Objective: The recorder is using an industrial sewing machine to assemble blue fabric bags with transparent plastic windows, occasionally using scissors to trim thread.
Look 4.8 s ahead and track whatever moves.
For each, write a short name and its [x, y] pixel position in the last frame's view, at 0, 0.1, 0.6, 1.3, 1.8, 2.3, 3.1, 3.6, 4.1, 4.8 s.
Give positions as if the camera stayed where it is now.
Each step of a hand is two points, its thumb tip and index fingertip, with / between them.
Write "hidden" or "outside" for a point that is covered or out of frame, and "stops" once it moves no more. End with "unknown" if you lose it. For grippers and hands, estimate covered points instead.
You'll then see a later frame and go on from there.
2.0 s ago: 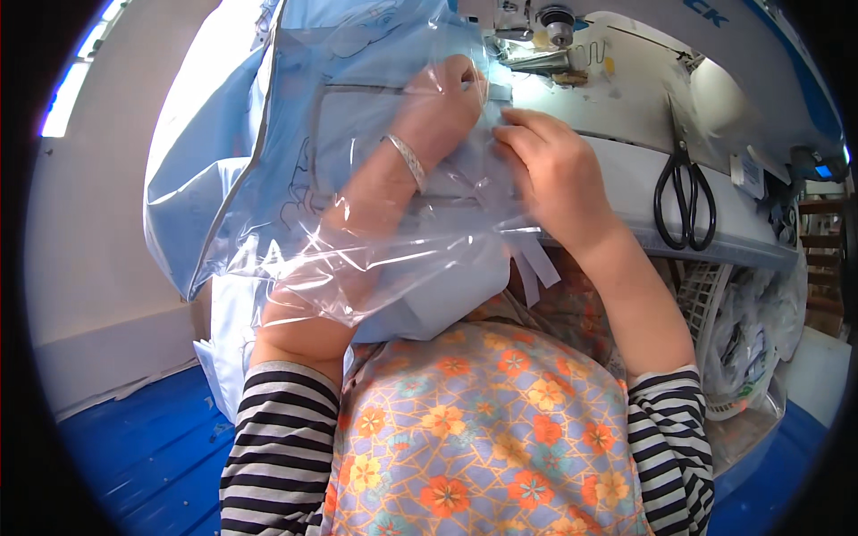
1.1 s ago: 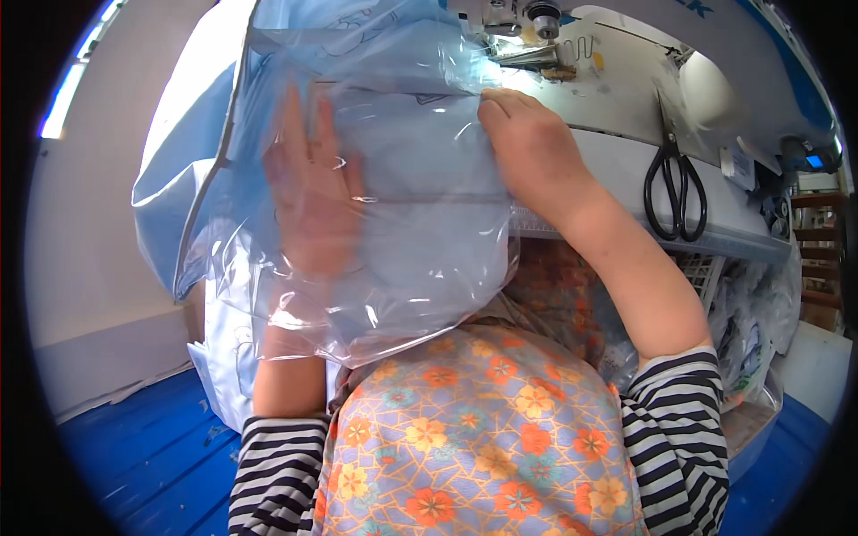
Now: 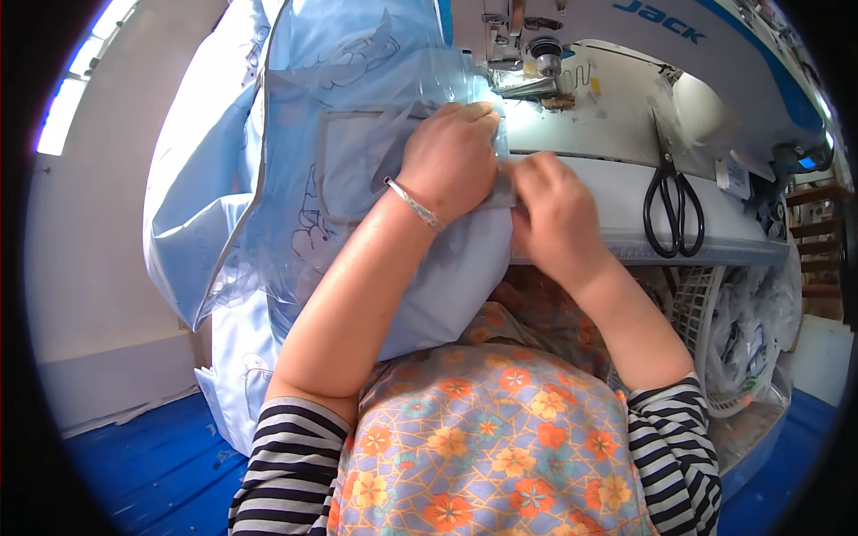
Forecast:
transparent plastic sheet: [375, 167] [371, 168] [379, 163] [377, 159] [378, 157] [375, 161] [373, 169] [375, 162] [373, 154] [379, 149]
left hand: [483, 139]/[493, 120] [476, 134]/[489, 115] [473, 130]/[491, 112] [487, 131]/[492, 116] [489, 142]/[495, 120] [502, 148]/[492, 120] [475, 194]/[478, 176] [489, 176]/[492, 166] [493, 163]/[492, 156] [509, 155]/[495, 132]
right hand: [525, 204]/[501, 165] [522, 180]/[508, 141] [527, 120]/[516, 102] [534, 130]/[515, 108] [510, 240]/[498, 206] [549, 75]/[546, 61] [537, 258]/[506, 224] [508, 236]/[490, 218] [519, 213]/[495, 195] [524, 219]/[499, 195]

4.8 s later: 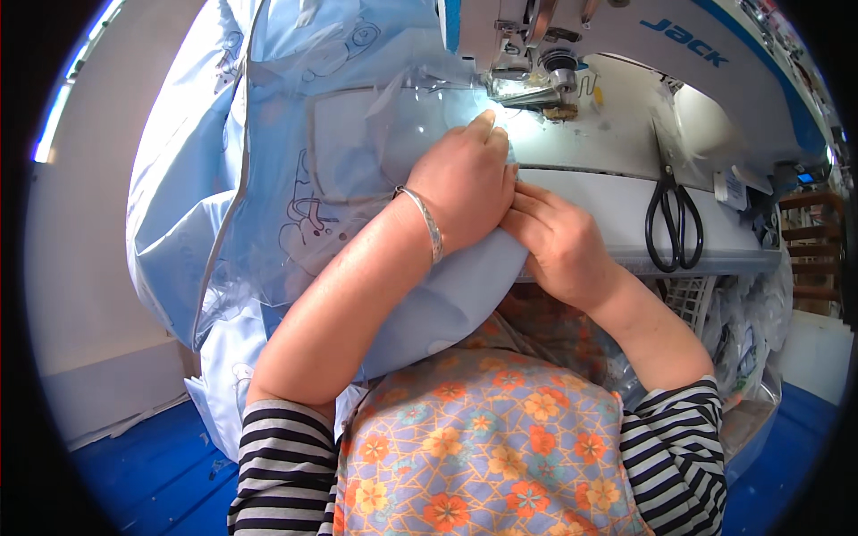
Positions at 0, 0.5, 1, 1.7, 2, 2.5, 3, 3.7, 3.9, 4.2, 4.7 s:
light blue printed fabric bag: [324, 181] [328, 179] [316, 174] [298, 171] [296, 179] [317, 199] [318, 185] [310, 189] [297, 220] [310, 226] [294, 247]
transparent plastic sheet: [373, 158] [376, 156] [357, 145] [463, 149] [460, 174] [409, 214] [408, 205] [399, 222] [361, 258] [347, 297] [338, 308]
left hand: [510, 166]/[495, 142] [504, 154]/[496, 136] [478, 139]/[477, 135] [483, 56]/[488, 37] [478, 69]/[472, 44] [426, 132]/[431, 117] [432, 142]/[447, 101] [385, 229]/[406, 188] [354, 368]/[366, 354] [408, 381]/[410, 361] [379, 385]/[375, 362]
right hand: [524, 234]/[499, 210] [520, 221]/[500, 201] [534, 223]/[501, 199] [531, 205]/[501, 179] [532, 208]/[501, 180] [522, 207]/[497, 180] [525, 215]/[500, 185] [538, 239]/[504, 210] [498, 264]/[472, 216] [426, 224]/[404, 190] [472, 307]/[432, 258]

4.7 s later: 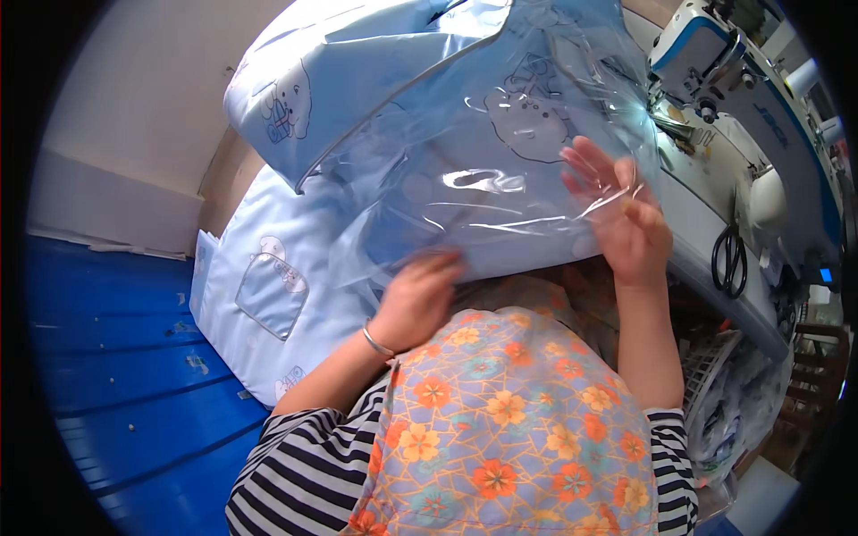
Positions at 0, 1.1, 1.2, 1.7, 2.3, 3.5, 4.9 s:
light blue printed fabric bag: [456, 127] [463, 110] [472, 96] [490, 71] [453, 99] [460, 100] [486, 122]
transparent plastic sheet: [489, 181] [496, 210] [497, 197] [481, 129] [457, 152] [454, 151] [512, 187]
left hand: [450, 290]/[461, 265] [396, 273]/[392, 253] [355, 222]/[342, 212] [321, 113]/[327, 116] [324, 97]/[322, 103] [303, 83]/[298, 79] [647, 161]/[647, 152]
right hand: [634, 202]/[611, 165] [616, 322]/[621, 321] [612, 318]/[608, 310] [539, 245]/[533, 217] [666, 135]/[676, 129] [548, 278]/[551, 253] [532, 273]/[520, 254]

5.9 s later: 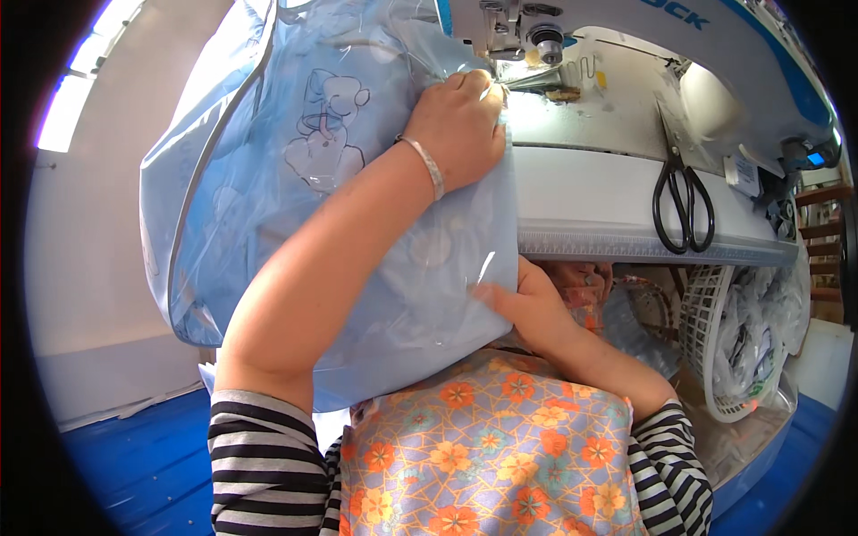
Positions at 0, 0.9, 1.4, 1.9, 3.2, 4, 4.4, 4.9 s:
light blue printed fabric bag: [335, 201] [336, 190] [337, 183] [328, 196] [327, 275] [329, 225] [332, 193] [328, 177]
transparent plastic sheet: [375, 234] [382, 228] [381, 209] [369, 223] [376, 317] [368, 256] [367, 218] [361, 193]
left hand: [497, 124]/[494, 102] [492, 130]/[506, 103] [498, 160]/[505, 119] [485, 198]/[496, 147] [413, 216]/[400, 184] [491, 194]/[495, 146] [501, 183]/[501, 142] [504, 171]/[505, 123]
right hand: [474, 292]/[461, 265] [480, 283]/[468, 258] [495, 274]/[483, 258] [471, 290]/[467, 268] [468, 367]/[469, 387] [483, 314]/[468, 296] [489, 293]/[475, 279] [483, 284]/[469, 273]

